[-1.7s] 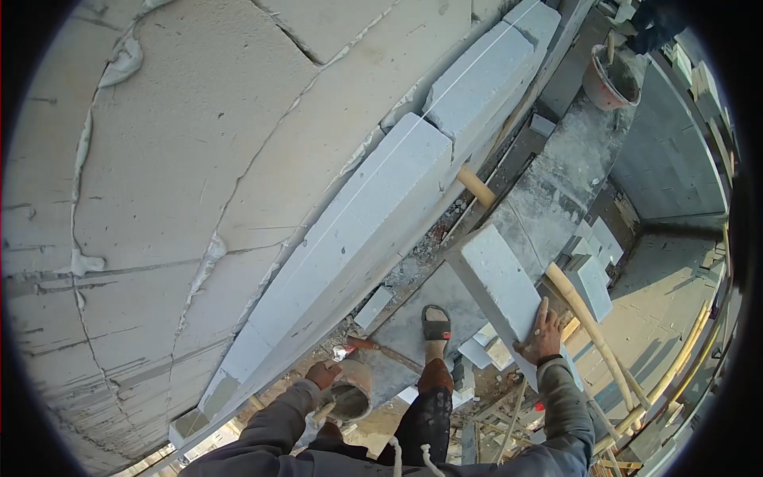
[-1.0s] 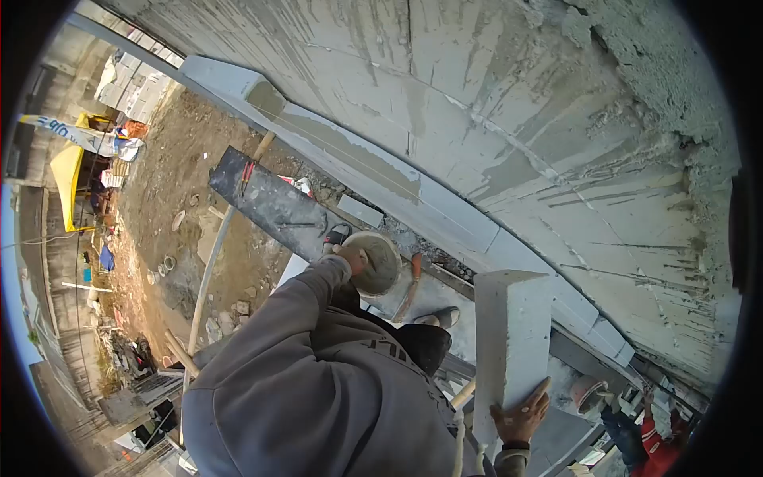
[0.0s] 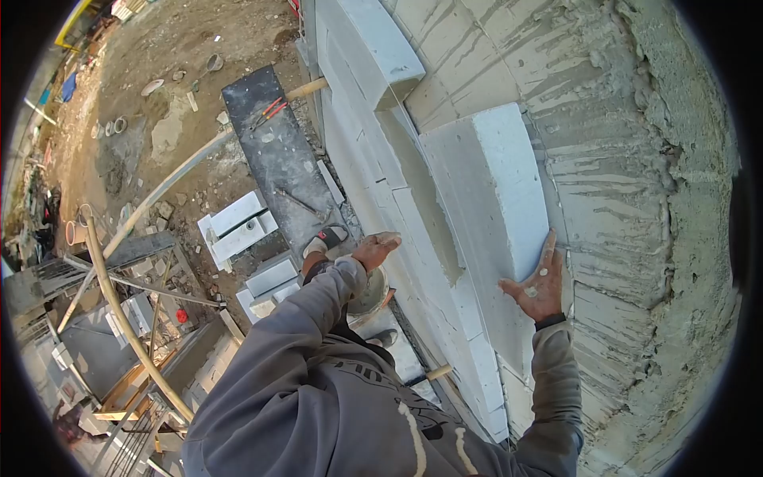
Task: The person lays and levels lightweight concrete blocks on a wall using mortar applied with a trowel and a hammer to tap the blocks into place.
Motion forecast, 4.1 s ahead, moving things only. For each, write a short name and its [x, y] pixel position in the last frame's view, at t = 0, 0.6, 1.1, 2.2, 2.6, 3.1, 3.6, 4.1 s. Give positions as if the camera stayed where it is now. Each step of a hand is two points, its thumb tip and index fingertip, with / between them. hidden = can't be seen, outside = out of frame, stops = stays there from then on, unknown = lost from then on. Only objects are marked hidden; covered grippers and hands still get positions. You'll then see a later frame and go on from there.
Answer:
long pale blue-grey concrete block: [498, 221] [457, 186] [446, 175] [432, 168] [434, 163] [437, 170] [441, 172] [453, 194]
left hand: [392, 251]/[398, 238] [422, 192]/[430, 203] [415, 191]/[422, 197] unknown
right hand: [508, 285]/[557, 234] [470, 235]/[511, 187] [455, 219]/[495, 178] [439, 204]/[473, 162] [434, 202]/[473, 160] [428, 200]/[474, 164] [463, 177]/[481, 174] [500, 287]/[491, 290]

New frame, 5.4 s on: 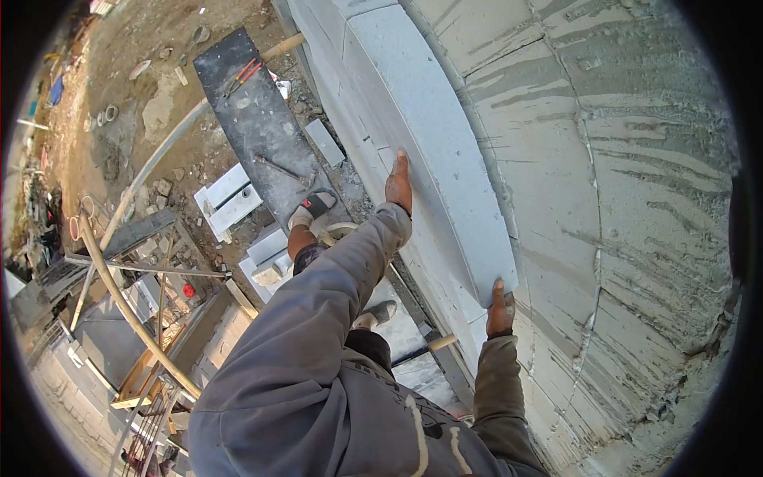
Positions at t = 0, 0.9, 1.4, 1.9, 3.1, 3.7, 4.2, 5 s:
long pale blue-grey concrete block: [441, 149] [439, 150] [439, 148] [437, 150] [444, 172] [440, 154] [437, 150] [446, 170]
left hand: [400, 150]/[406, 157] [399, 150]/[404, 159] [400, 149]/[402, 160] [400, 148]/[400, 164] [396, 148]/[393, 157] [393, 149]/[395, 164] [393, 149]/[392, 159] [419, 159]/[398, 154]

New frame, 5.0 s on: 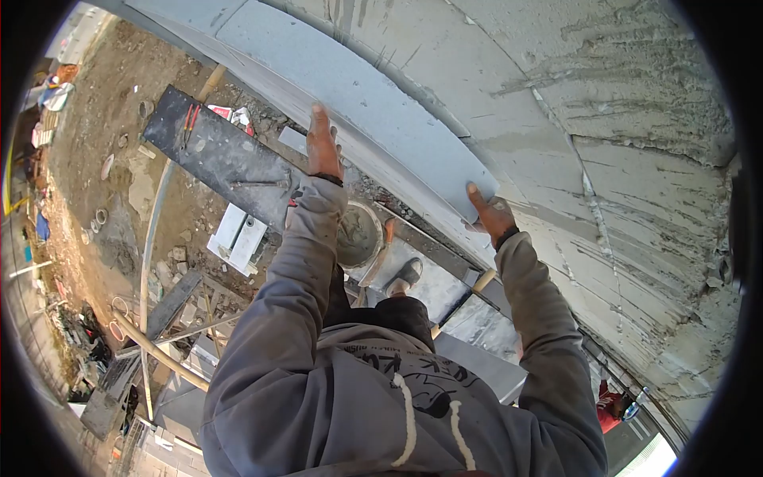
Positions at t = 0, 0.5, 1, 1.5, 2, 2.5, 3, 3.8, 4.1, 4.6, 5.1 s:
long pale blue-grey concrete block: [364, 105] [366, 110] [366, 110] [367, 105] [367, 104] [361, 100] [352, 91] [383, 64] [403, 49] [354, 78] [361, 86]
claw hammer: [258, 184] [258, 184] [258, 184] [258, 184] [258, 184] [258, 184] [258, 184] [254, 183] [258, 183] [251, 180] [174, 71]
left hand: [316, 108]/[316, 115] [359, 108]/[325, 106] [359, 104]/[333, 118] [355, 103]/[341, 117] [361, 104]/[338, 113] [357, 105]/[348, 114] [352, 113]/[322, 118] [257, 181]/[252, 179] [257, 178]/[258, 177] [245, 193]/[242, 204] [166, 101]/[175, 125]
right hand: [471, 190]/[477, 197] [469, 187]/[469, 195] [470, 185]/[469, 195] [471, 186]/[471, 190] [470, 186]/[475, 193] [469, 186]/[472, 191] [468, 186]/[470, 196] [470, 174]/[473, 179] [482, 174]/[483, 176] [479, 188]/[487, 200] [473, 186]/[484, 197]

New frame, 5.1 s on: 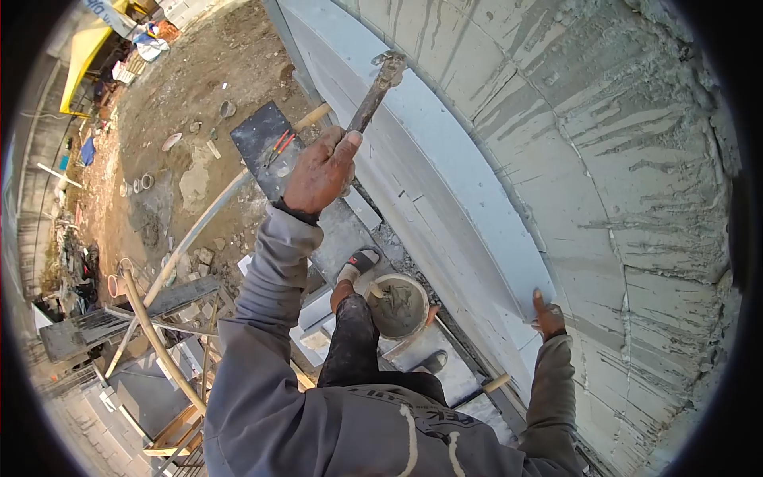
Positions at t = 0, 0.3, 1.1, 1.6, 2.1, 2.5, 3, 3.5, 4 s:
long pale blue-grey concrete block: [471, 185] [474, 189] [476, 191] [531, 246] [491, 224] [483, 225] [486, 230] stops
claw hammer: [367, 110] [401, 131] [452, 176] [530, 390] [490, 382] [486, 364] [460, 361] [477, 385] [467, 407]
left hand: [358, 133]/[348, 157] [392, 151]/[374, 163] [441, 205]/[427, 227] [506, 400]/[507, 382] [488, 207]/[454, 207] [482, 199]/[456, 190] stops
right hand: [535, 293]/[537, 304] [534, 295]/[538, 305] [536, 292]/[537, 302] [521, 387]/[512, 371] [497, 370]/[495, 374] [486, 358]/[480, 360] [461, 361]/[451, 356] [470, 391]/[464, 390] [469, 405]/[465, 404]

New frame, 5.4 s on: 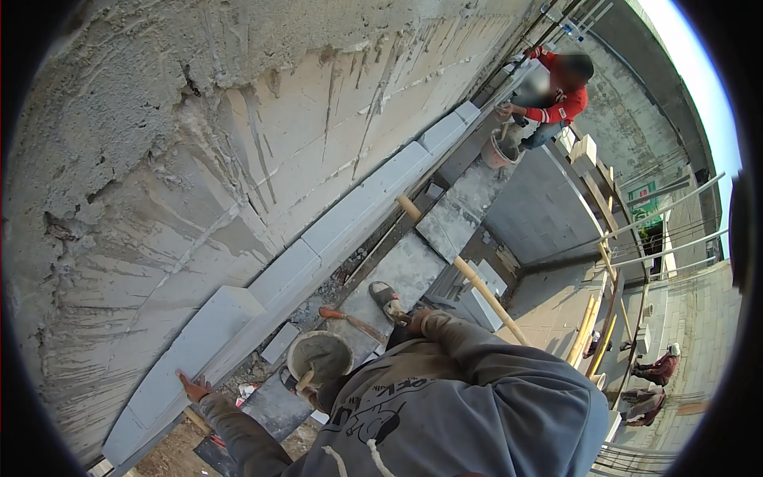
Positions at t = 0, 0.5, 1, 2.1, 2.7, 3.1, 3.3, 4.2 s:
claw hammer: [403, 320] [387, 311] [356, 321] [289, 324] [290, 322] [287, 323] [286, 324] [287, 318]
left hand: [175, 371]/[185, 378] [178, 372]/[180, 373] [181, 370]/[184, 375] [181, 370]/[186, 379] [178, 373]/[181, 375] [181, 372]/[184, 376] [180, 371]/[186, 376] [189, 359]/[196, 365]
right hand: [409, 329]/[415, 324] [389, 322]/[395, 326] [341, 316]/[346, 321] [278, 328]/[282, 331] [279, 323]/[285, 326] [278, 331]/[284, 331] [276, 334]/[282, 333] [280, 325]/[287, 326]

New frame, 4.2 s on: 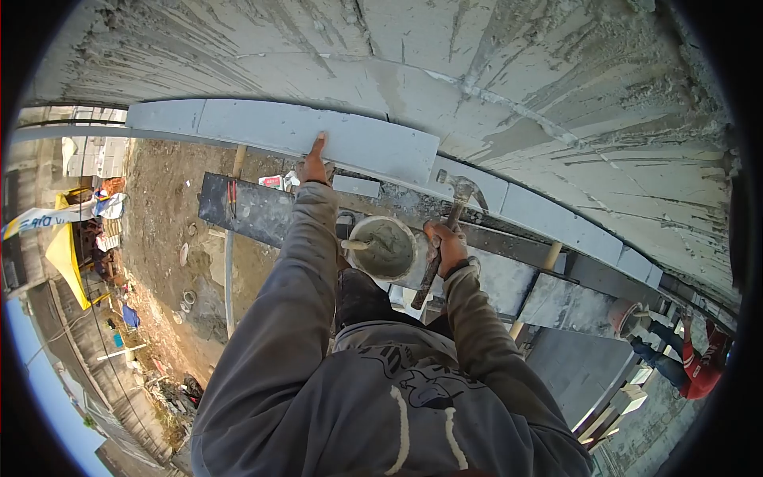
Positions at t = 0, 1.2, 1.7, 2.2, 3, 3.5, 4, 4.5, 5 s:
left hand: [320, 137]/[315, 145] [323, 137]/[315, 140] [320, 133]/[315, 135] [335, 141]/[318, 147] stops

